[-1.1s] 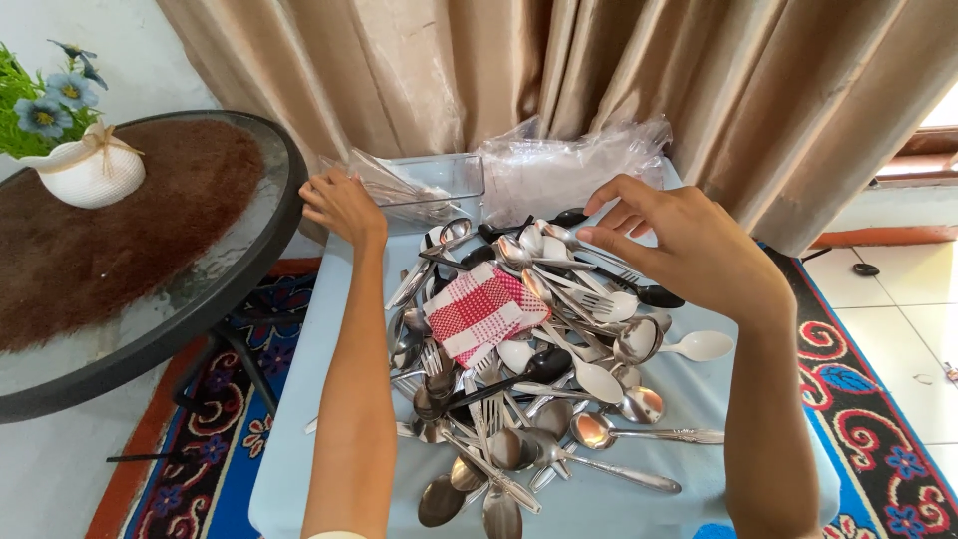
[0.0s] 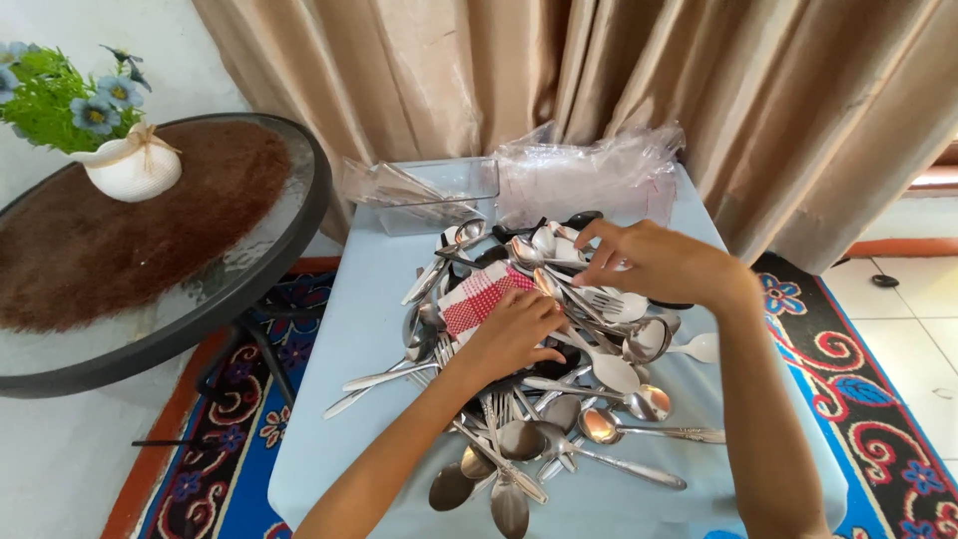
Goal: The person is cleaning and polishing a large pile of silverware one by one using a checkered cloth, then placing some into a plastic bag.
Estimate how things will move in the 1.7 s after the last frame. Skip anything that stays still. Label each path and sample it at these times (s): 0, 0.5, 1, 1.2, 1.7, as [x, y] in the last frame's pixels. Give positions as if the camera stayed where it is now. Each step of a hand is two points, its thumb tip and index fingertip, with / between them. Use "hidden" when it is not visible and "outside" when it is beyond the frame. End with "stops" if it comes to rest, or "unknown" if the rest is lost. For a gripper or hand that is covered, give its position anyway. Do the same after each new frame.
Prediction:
white plastic spoon: [603, 364] [595, 365] [575, 282] [565, 245] [543, 263]
left hand: [564, 363]/[556, 329] [555, 346]/[549, 331] [548, 337]/[543, 324] [543, 333]/[540, 319] [516, 274]/[494, 260]
right hand: [585, 279]/[580, 256] [557, 326]/[560, 322] [569, 297]/[564, 291] [579, 253]/[578, 243] [544, 229]/[558, 221]

